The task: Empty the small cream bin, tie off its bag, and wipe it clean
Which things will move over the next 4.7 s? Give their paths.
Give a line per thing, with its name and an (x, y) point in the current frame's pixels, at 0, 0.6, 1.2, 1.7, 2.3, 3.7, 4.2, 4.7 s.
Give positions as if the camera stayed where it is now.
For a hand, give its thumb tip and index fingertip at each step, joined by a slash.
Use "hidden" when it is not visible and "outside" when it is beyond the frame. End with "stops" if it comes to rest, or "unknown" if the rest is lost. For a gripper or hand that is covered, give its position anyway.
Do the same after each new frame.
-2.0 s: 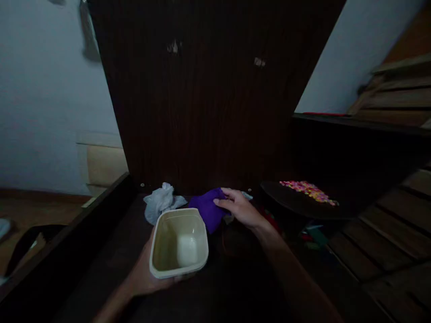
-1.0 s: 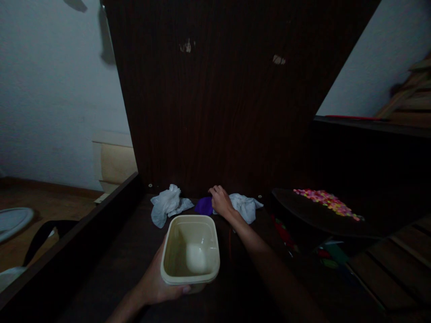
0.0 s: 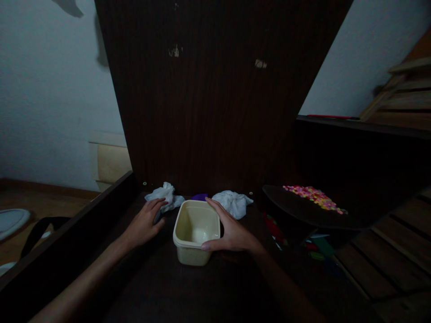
small cream bin: (197, 231) (194, 234) (193, 236) (193, 236) (193, 236) (193, 236) (194, 245) (196, 240)
white plastic bag: (165, 196) (164, 200) (170, 173) (189, 170) (198, 174) (235, 181) (216, 208) (193, 242)
left hand: (163, 217)/(168, 204) (164, 202)/(161, 198) (159, 159)/(161, 164) (173, 159)/(170, 166) (165, 160)/(160, 166) (189, 211)/(179, 164) (197, 222)/(202, 199) (195, 215)/(193, 195)
right hand: (202, 252)/(205, 198) (204, 245)/(202, 198) (197, 190)/(197, 178) (211, 169)/(209, 173) (244, 158)/(233, 162) unknown

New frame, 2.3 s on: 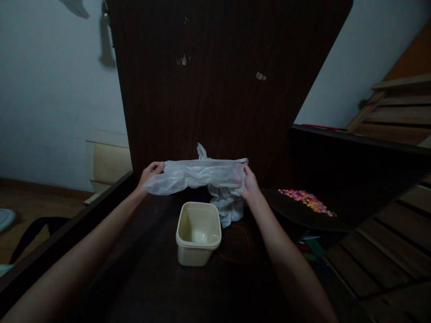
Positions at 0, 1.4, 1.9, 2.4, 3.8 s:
small cream bin: (198, 232) (198, 232) (196, 244) (198, 237) (198, 237)
white plastic bag: (201, 177) (239, 184) (223, 208) (202, 239) (190, 241)
left hand: (169, 162)/(163, 167) (193, 211)/(184, 166) (199, 222)/(204, 200) (200, 216)/(197, 196) (175, 213)/(179, 200)

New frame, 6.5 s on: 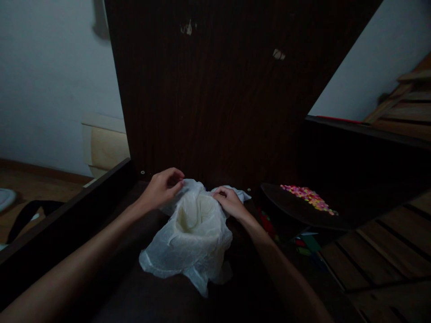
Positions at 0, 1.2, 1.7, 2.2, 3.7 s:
white plastic bag: (191, 237) (194, 244) (198, 245) (196, 243) (187, 239)
left hand: (184, 182)/(183, 180) (197, 227)/(198, 229) unknown
right hand: (212, 193)/(214, 198) (213, 226)/(216, 198) (206, 252)/(216, 198) (216, 249)/(221, 199) (216, 205)/(208, 197)

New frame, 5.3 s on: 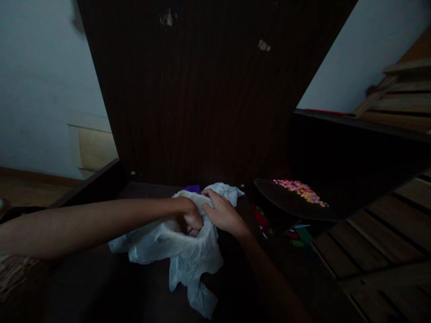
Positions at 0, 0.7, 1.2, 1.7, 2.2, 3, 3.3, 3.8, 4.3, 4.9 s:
brown bin rim ring: hidden hidden hidden (231, 239) (229, 238) (206, 217) (190, 216) stops
right hand: (203, 205)/(199, 196) (205, 210)/(204, 195) (226, 215)/(218, 205) (225, 265)/(223, 219) (226, 258)/(224, 216) (209, 254)/(207, 196) (188, 248)/(193, 194) (203, 246)/(205, 194) stops

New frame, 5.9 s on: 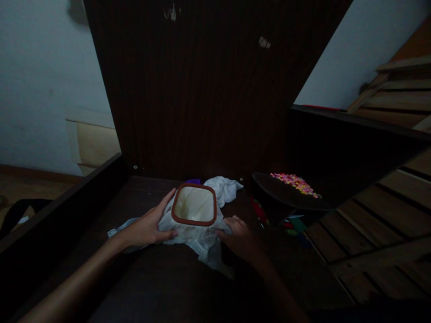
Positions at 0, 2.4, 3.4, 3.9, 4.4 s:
small cream bin: (195, 212) (190, 217) (189, 220) stops
white plastic bag: (193, 232) (187, 232) (187, 240) stops
brown bin rim ring: (195, 205) (191, 210) (190, 213) stops
left hand: (176, 233)/(174, 189) (176, 188)/(175, 188) (183, 244)/(177, 200) (188, 250)/(183, 198) (186, 247)/(180, 196)
right hand: (217, 235)/(216, 224) (192, 184)/(190, 185) unknown

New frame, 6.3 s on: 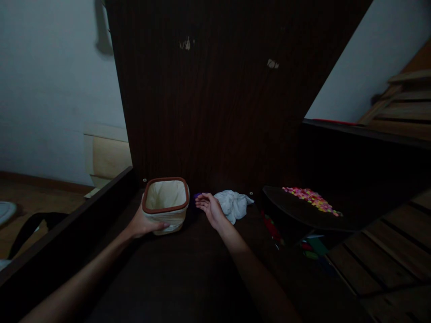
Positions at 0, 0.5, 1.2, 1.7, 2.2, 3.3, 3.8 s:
small cream bin: (166, 205) (164, 190) stops
white plastic bag: (165, 216) (164, 197) stops
brown bin rim ring: (166, 195) (164, 180) stops
left hand: (169, 222)/(158, 191) (168, 202)/(156, 179) (161, 206)/(144, 173) (156, 199)/(153, 185) (192, 261)/(200, 239) (191, 265)/(199, 238) (191, 265)/(200, 238)
right hand: (202, 193)/(199, 197) (202, 209)/(201, 214) (207, 215)/(207, 221) (230, 223)/(228, 227) (212, 260)/(208, 240) stops

